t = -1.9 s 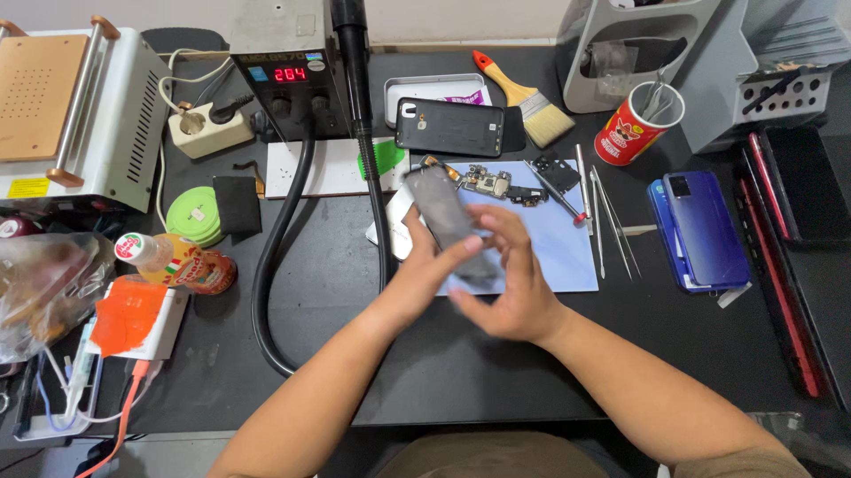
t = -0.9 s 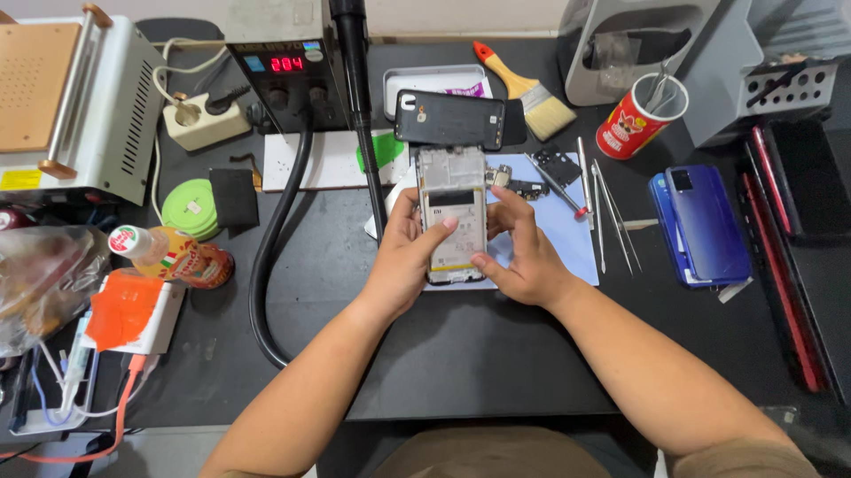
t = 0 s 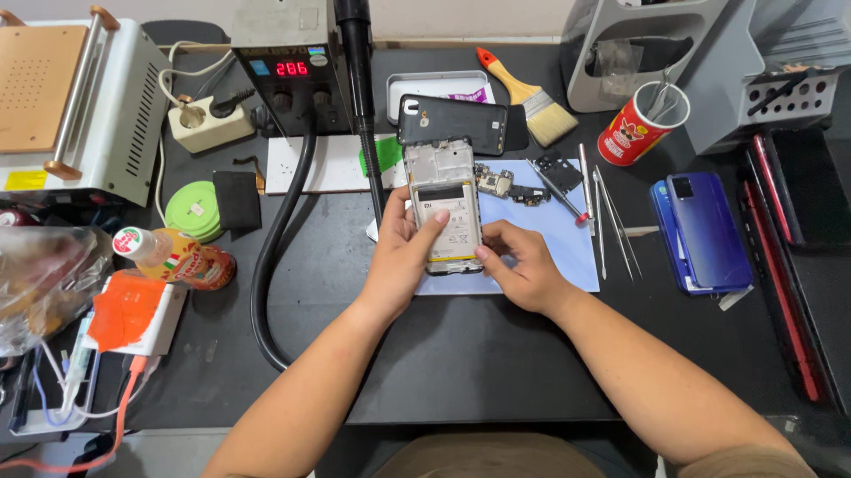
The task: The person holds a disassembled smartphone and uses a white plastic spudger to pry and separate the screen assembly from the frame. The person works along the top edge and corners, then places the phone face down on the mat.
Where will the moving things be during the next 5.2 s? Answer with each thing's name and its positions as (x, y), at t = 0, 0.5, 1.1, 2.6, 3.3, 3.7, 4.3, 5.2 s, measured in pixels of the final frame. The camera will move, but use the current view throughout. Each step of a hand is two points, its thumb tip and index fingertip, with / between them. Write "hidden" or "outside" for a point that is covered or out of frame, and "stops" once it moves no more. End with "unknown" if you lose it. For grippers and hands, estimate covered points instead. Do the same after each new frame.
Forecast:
disassembled smartphone frame with battery: (444, 207) (431, 216) (425, 213) (447, 192) (423, 206) (436, 211) (437, 199) (429, 209)
left hand: (442, 213)/(434, 187) (417, 209)/(458, 194) (405, 205)/(439, 187) (468, 239)/(421, 167) (432, 222)/(433, 192) (454, 231)/(427, 178) (449, 224)/(442, 194) (454, 230)/(428, 193)
right hand: (479, 251)/(474, 242) (468, 280)/(472, 256) (479, 255)/(493, 220) (475, 263)/(472, 233) (475, 267)/(474, 227) (469, 269)/(477, 222) (471, 252)/(468, 208) (466, 257)/(468, 212)

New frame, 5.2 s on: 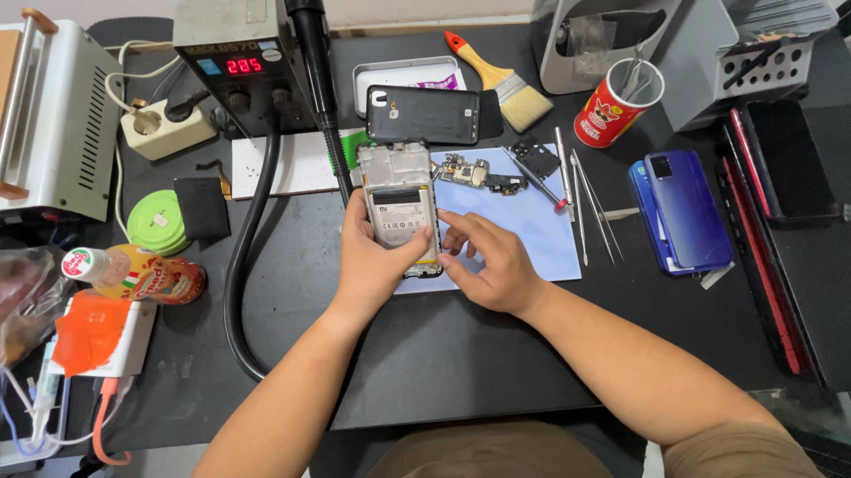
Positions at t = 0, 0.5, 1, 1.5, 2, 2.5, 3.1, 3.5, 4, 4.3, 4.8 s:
disassembled smartphone frame with battery: (400, 210) (405, 203) (416, 191) (385, 223) (384, 224) (349, 213) (347, 215) (352, 210) (393, 217) (398, 202) (429, 224)
left hand: (428, 230)/(399, 193) (421, 226)/(386, 183) (419, 229)/(386, 174) (383, 204)/(408, 182) (376, 211)/(403, 194) (319, 202)/(375, 169) (317, 202)/(371, 171) (321, 199)/(374, 167) (352, 194)/(427, 182) (384, 211)/(416, 171) (407, 210)/(457, 203)
right hand: (443, 258)/(441, 211) (443, 258)/(444, 201) (453, 231)/(463, 184) (506, 210)/(517, 174) (522, 193)/(530, 178) (442, 269)/(439, 224) (450, 261)/(452, 254) (424, 315)/(415, 276) (449, 252)/(461, 205) (488, 190)/(498, 167) (491, 183)/(506, 156)

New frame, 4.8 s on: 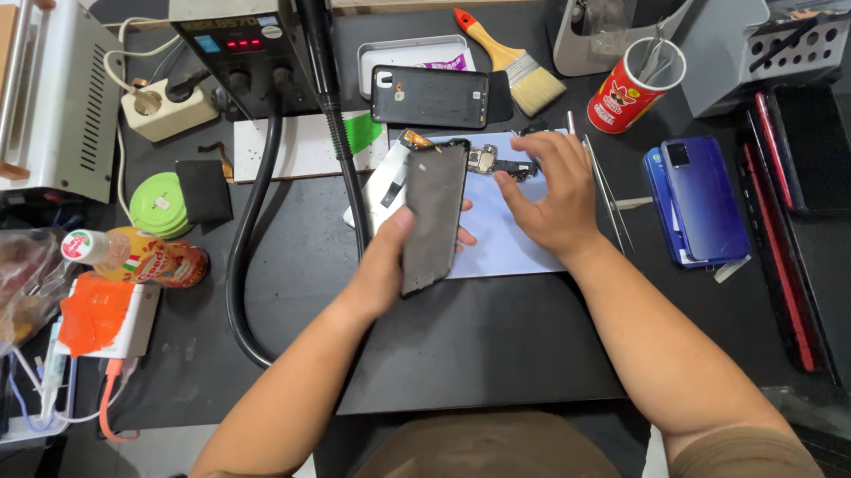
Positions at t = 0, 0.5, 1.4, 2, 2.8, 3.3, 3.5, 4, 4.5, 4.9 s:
disassembled smartphone frame with battery: (432, 218) (407, 221) (398, 230) (403, 237) (440, 215) (441, 221) stops
silver-white pen-shaped pry tool: (570, 123) (570, 123) (570, 123) (573, 161) (514, 143) (470, 114) (462, 111) (464, 118) stops
left hand: (409, 204)/(463, 195) (362, 185)/(443, 176) (346, 187)/(434, 181) (351, 189)/(444, 188) (399, 153)/(481, 173) (406, 160)/(484, 190) (407, 158)/(483, 188) (407, 154)/(478, 186) stops
right hand: (499, 175)/(516, 146) (565, 155)/(586, 156) (572, 180)/(587, 176) (594, 176)/(599, 168) (486, 148)/(497, 133) (470, 169)/(479, 160) (467, 170)/(477, 161) (462, 168)/(466, 160) stops

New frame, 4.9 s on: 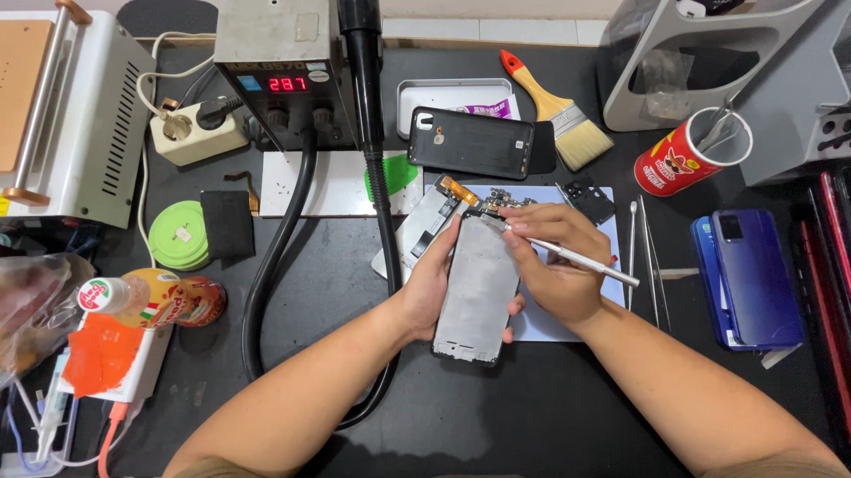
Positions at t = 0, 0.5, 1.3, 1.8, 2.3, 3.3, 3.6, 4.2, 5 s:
silver-white pen-shaped pry tool: (562, 252) (556, 258) (552, 251) (545, 248) (548, 255) (549, 257) (548, 254) (556, 261) (552, 256)
left hand: (454, 213)/(520, 244) (456, 214)/(519, 251) (455, 211)/(519, 247) (454, 210)/(519, 249) (454, 217)/(517, 253) (460, 220)/(519, 273) (461, 220)/(519, 280) (456, 222)/(518, 269) (462, 221)/(520, 277)

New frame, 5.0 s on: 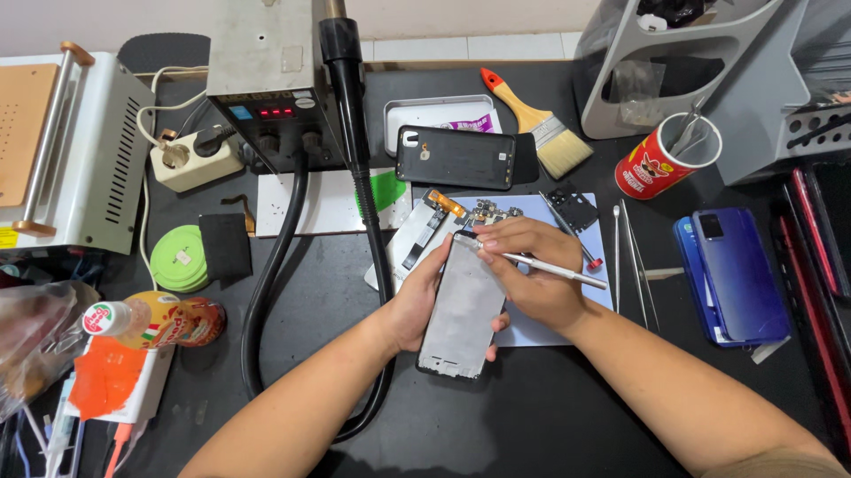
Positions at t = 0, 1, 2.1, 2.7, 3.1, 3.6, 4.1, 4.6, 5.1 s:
silver-white pen-shaped pry tool: (532, 263) (544, 274) (583, 245) (569, 259) (547, 273) stops
left hand: (448, 233)/(506, 285) (451, 235)/(513, 270) (447, 229)/(521, 268) (440, 225)/(513, 250) (447, 231)/(508, 266) stops
right hand: (482, 255)/(491, 246) (505, 230)/(498, 211) (549, 201)/(551, 205) (519, 233)/(530, 229) (495, 253)/(505, 249) stops

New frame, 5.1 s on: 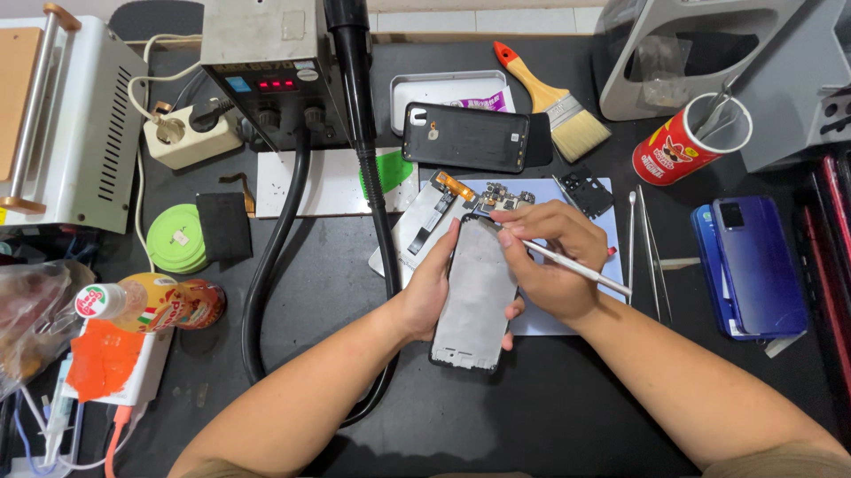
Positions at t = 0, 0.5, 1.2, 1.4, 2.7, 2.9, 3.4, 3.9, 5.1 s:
silver-white pen-shaped pry tool: (556, 258) (551, 255) (545, 257) (551, 259) (547, 259) (543, 260) (540, 271) (543, 270) (557, 259)
left hand: (455, 217)/(519, 253) (456, 216)/(520, 258) (459, 218)/(521, 261) (455, 219)/(520, 257) (458, 219)/(517, 265) (460, 221)/(517, 273) (456, 219)/(518, 261) (456, 220)/(516, 264) (462, 230)/(522, 271)

